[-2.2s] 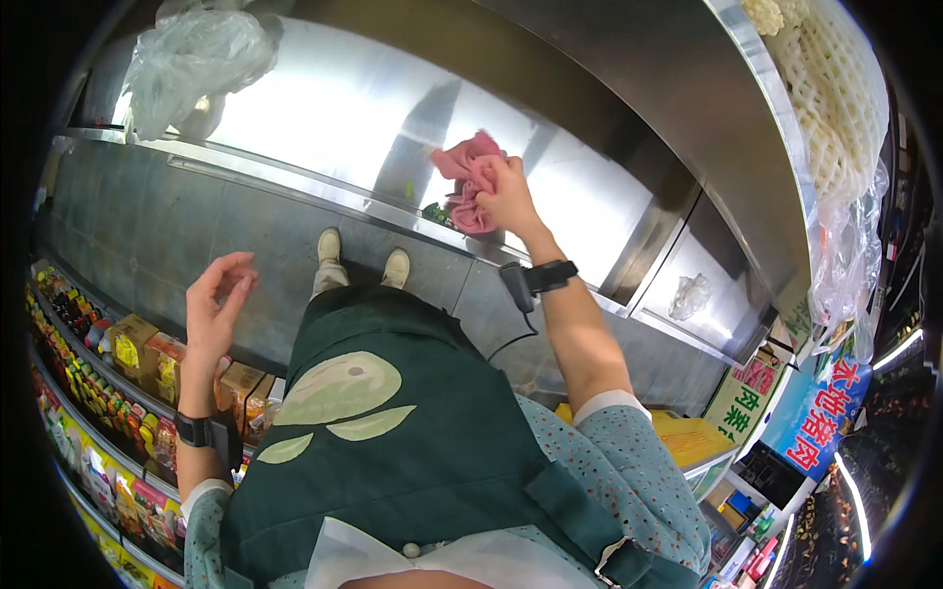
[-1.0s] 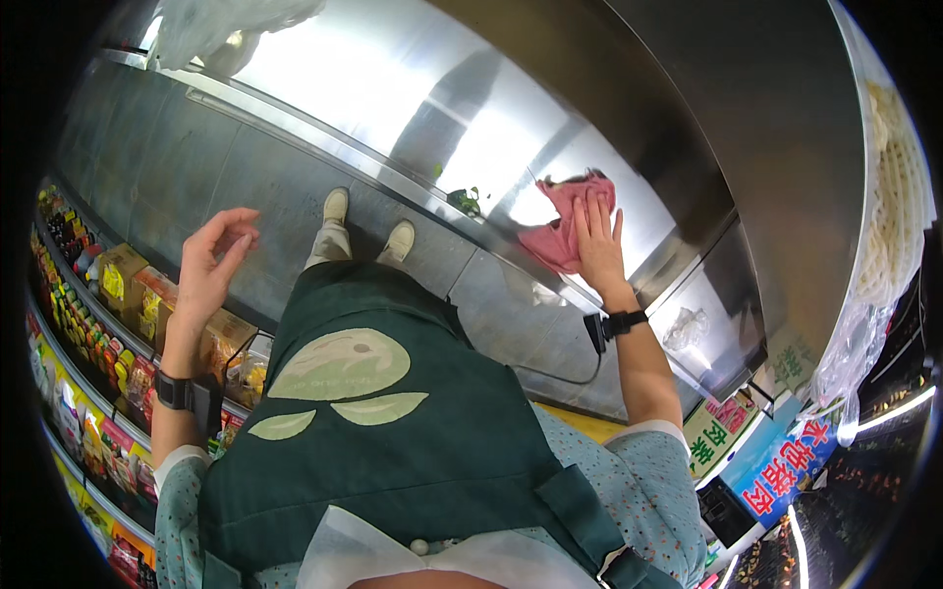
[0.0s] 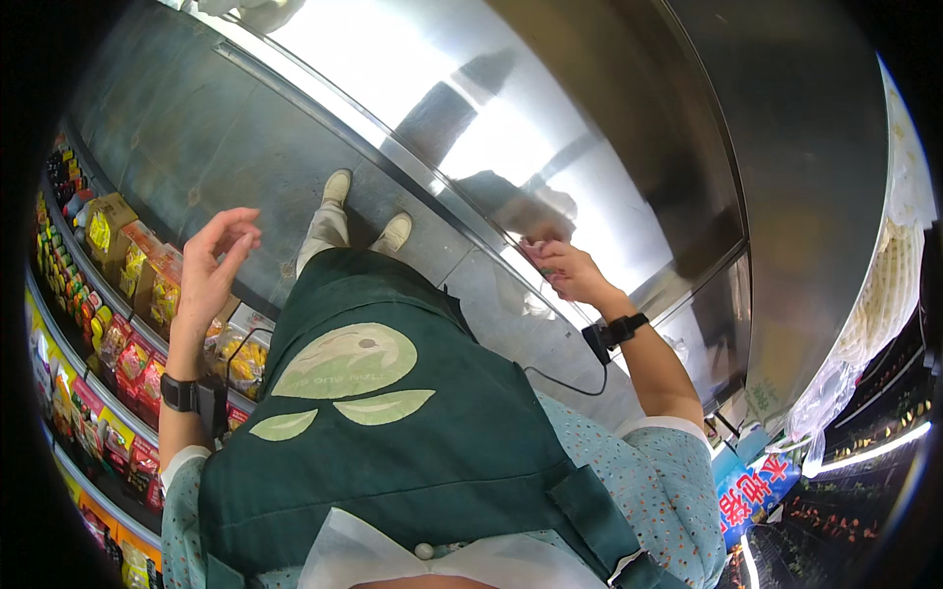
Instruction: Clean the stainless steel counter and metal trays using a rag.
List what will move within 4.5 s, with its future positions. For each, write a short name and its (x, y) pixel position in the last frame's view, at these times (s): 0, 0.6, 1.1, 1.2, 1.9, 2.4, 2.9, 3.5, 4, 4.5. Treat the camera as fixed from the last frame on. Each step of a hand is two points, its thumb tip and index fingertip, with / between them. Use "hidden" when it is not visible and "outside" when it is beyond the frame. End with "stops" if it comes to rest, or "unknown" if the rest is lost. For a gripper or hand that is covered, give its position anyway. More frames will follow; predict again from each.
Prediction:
pink rag: (539, 253) (407, 150) (467, 194) (485, 206) (179, 7) hidden hidden outside hidden outside
green vegetable leaf scraps: hidden (413, 146) (473, 198) (489, 207) hidden hidden hidden hidden hidden hidden
clear plastic bags: (243, 7) (243, 7) (243, 7) (243, 7) (243, 7) (243, 7) (243, 7) (243, 7) (243, 7) outside
left hand: (249, 233)/(255, 208) (224, 236)/(229, 213) (214, 229)/(220, 206) (212, 223)/(218, 201) (71, 218)/(71, 205) unknown
right hand: (544, 270)/(535, 255) (414, 154)/(410, 146) (471, 199)/(468, 185) (482, 209)/(480, 195) (186, 1)/outside unknown

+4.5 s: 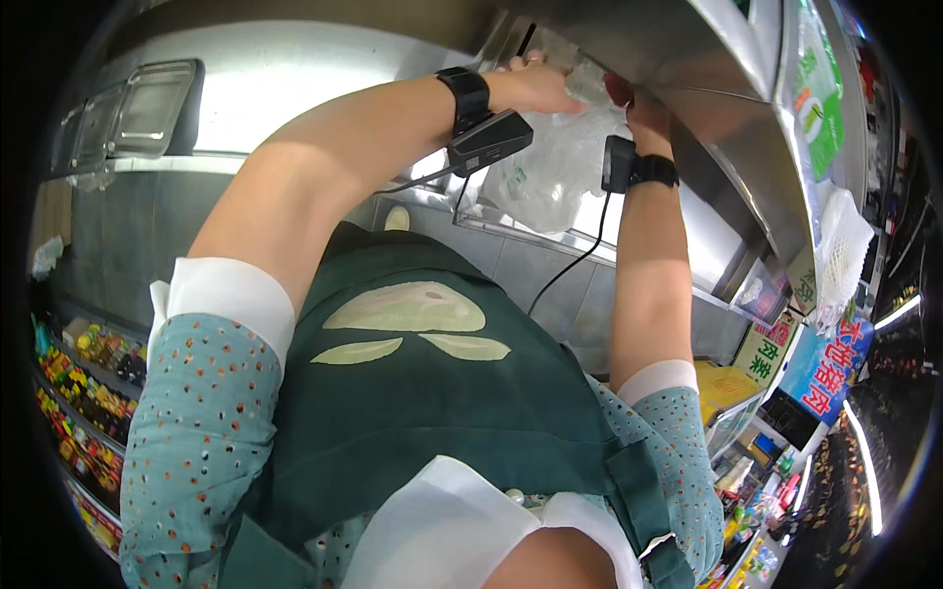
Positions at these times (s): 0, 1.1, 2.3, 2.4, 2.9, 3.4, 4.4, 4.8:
pink rag: (617, 90) (625, 105) (441, 94) (439, 97) (297, 68) (281, 22) hidden (118, 74)
rectangular metal tray: (153, 107) (153, 107) (153, 107) (153, 107) (153, 107) (164, 111) (89, 119) hidden
clear plastic bags: (553, 155) (547, 143) (452, 133) stops
left hand: (580, 111)/(564, 71) (524, 111)/(519, 57) (200, 170)/(194, 151) (177, 182)/(173, 168) (138, 160)/(135, 157) (138, 144)/(134, 154) unknown
right hand: (642, 69)/(642, 63) (701, 96)/(698, 85) (459, 67)/(496, 47) (442, 50)/(476, 25) (292, 79)/(288, 50) (272, 24)/(278, 3) unknown

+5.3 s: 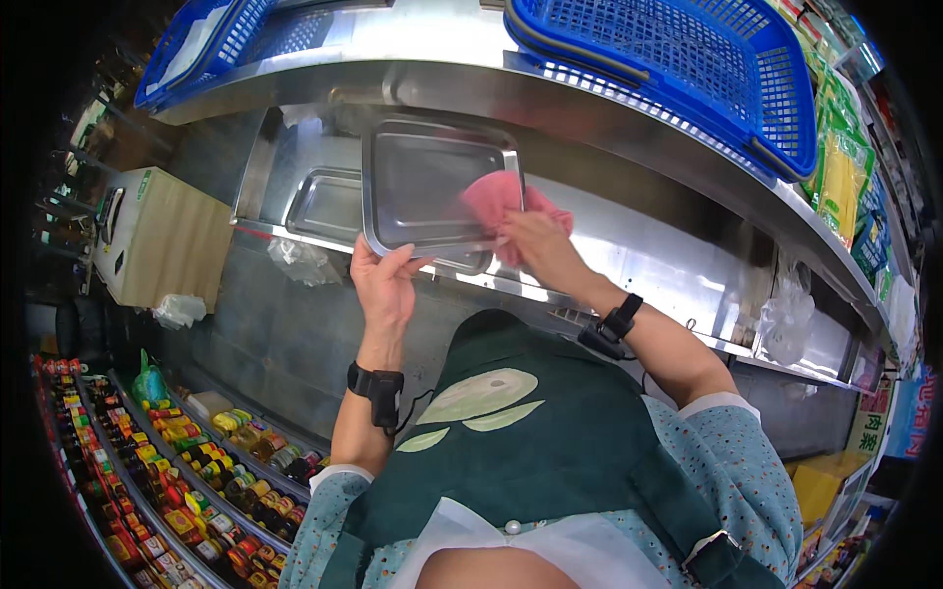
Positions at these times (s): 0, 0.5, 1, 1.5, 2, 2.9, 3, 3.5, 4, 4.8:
pink rag: (511, 206) (480, 222) (456, 232) (436, 199) (480, 232) (498, 236) (494, 232) (487, 246) (490, 254) (475, 177)
rectangular metal tray: (441, 186) (433, 194) (456, 227) (343, 234) (328, 225) (330, 49) stops
rectangular metal tray: (464, 261) (464, 261) (464, 261) (464, 261) (464, 261) (464, 261) (464, 261) (464, 261) (424, 213) (401, 164)
left hand: (413, 243)/(401, 220) (397, 240)/(392, 227) (417, 273)/(411, 252) (308, 282)/(301, 265) (254, 254)/(262, 227) (222, 68)/(237, 70) (224, 76)/(239, 78) (385, 246)/(386, 245) (404, 244)/(399, 250) (391, 226)/(401, 204)
right hand: (507, 247)/(492, 227) (490, 242)/(482, 219) (426, 238)/(408, 213) (443, 177)/(433, 161) (492, 207)/(496, 195) (509, 209)/(509, 195) (509, 206)/(508, 194) (509, 225)/(508, 212) (513, 232)/(514, 220) (437, 198)/(439, 179)

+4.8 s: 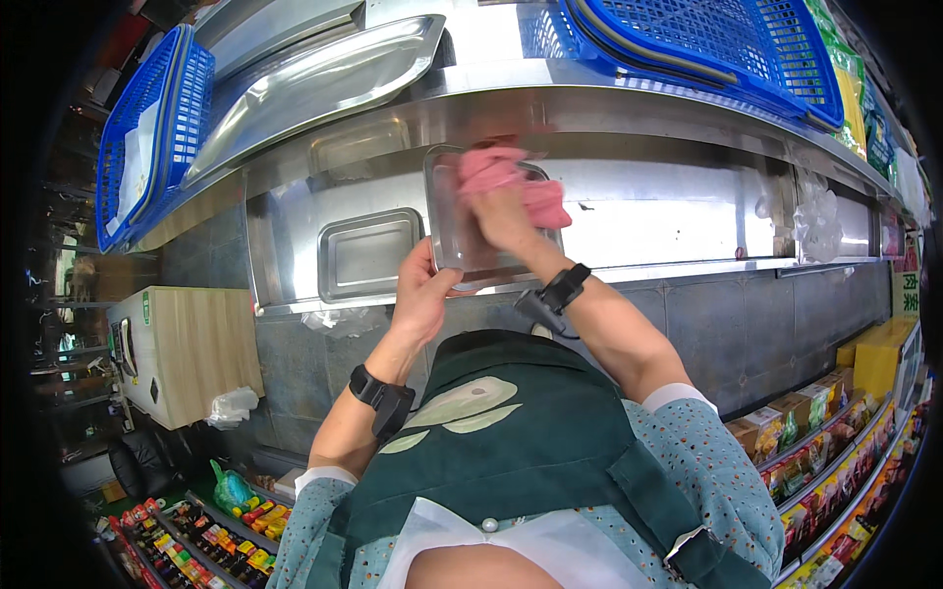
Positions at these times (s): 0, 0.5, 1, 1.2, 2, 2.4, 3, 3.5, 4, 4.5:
pink rag: (508, 181) (520, 175) (499, 177) (480, 185) (473, 187) (426, 250) (574, 221) (553, 193) (513, 251) (549, 260)
rectangular metal tray: (491, 218) (480, 220) (511, 244) (481, 245) (432, 208) (434, 199) (423, 238) (410, 287) (259, 93) (284, 85)
left hand: (458, 269)/(460, 242) (447, 271)/(444, 251) (485, 286)/(484, 260) (484, 291)/(482, 266) (421, 259)/(413, 237) (400, 235)/(407, 224) (396, 286)/(389, 271) (346, 348)/(337, 312) (138, 216)/(156, 188) (144, 138)/(178, 135)
right hand: (479, 216)/(470, 194) (538, 180)/(534, 148) (455, 196)/(447, 167) (461, 183)/(454, 158) (488, 219)/(473, 203) (441, 265)/(423, 233) (578, 194)/(575, 169) (551, 172)/(543, 154) (515, 226)/(505, 208) (543, 241)/(535, 220)

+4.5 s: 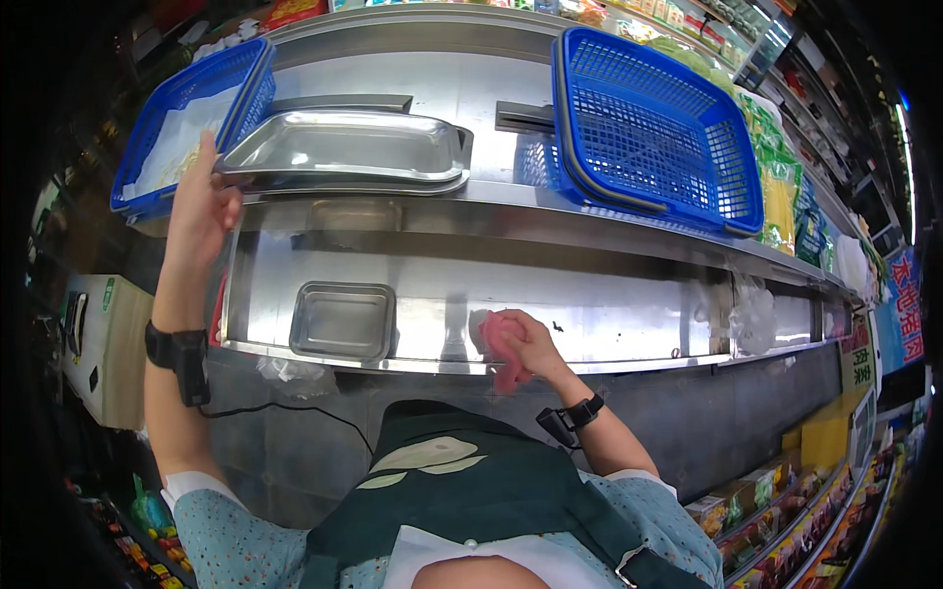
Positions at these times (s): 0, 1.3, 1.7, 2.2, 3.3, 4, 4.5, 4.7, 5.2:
pink rag: (504, 349) (449, 320) (333, 315) (427, 274) (352, 294) (388, 285) (407, 299) (435, 280) (379, 300)
rectangular metal tray: (343, 321) (326, 303) (365, 299) (368, 305) (365, 296) (339, 296) (346, 300) (366, 297) (446, 314)
left hand: (213, 130)/(235, 145) (311, 333)/(311, 320) (356, 350)/(346, 312) (364, 367)/(347, 347) (346, 360)/(334, 313) (322, 326)/(321, 317) (331, 340)/(322, 321) (339, 351)/(322, 314) (357, 358)/(353, 313)
right hand: (501, 332)/(497, 314) (461, 314)/(470, 293) (336, 338)/(327, 306) (424, 278)/(432, 256) (365, 325)/(354, 304) (399, 322)/(390, 305) (411, 324)/(405, 308) (430, 302)/(429, 296) (361, 341)/(355, 317)

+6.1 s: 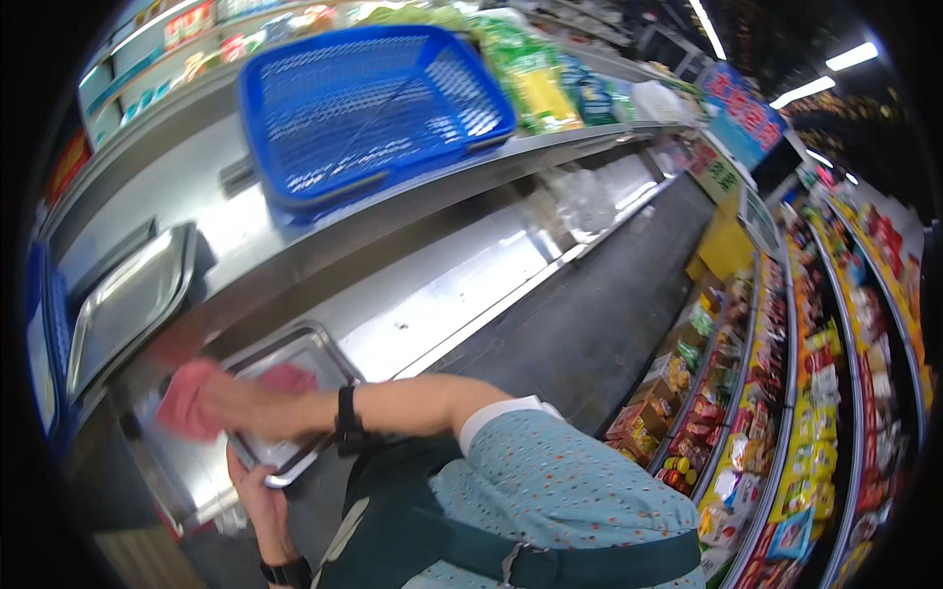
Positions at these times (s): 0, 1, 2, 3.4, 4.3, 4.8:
pink rag: (214, 398) (329, 411) (229, 417) (212, 440) (229, 478) (234, 474)
rectangular metal tray: (287, 398) (246, 418) (209, 453) (225, 443) (178, 451) (166, 495)
left hand: (271, 464)/(241, 420) (261, 472)/(242, 468) (238, 508)/(214, 491) (243, 496)/(217, 479) (203, 504)/(182, 493) (204, 538)/(184, 530)
right hand: (230, 414)/(219, 407) (306, 382)/(316, 386) (234, 428)/(226, 418) (219, 465)/(205, 464) (233, 486)/(213, 486) (211, 462)/(197, 464)

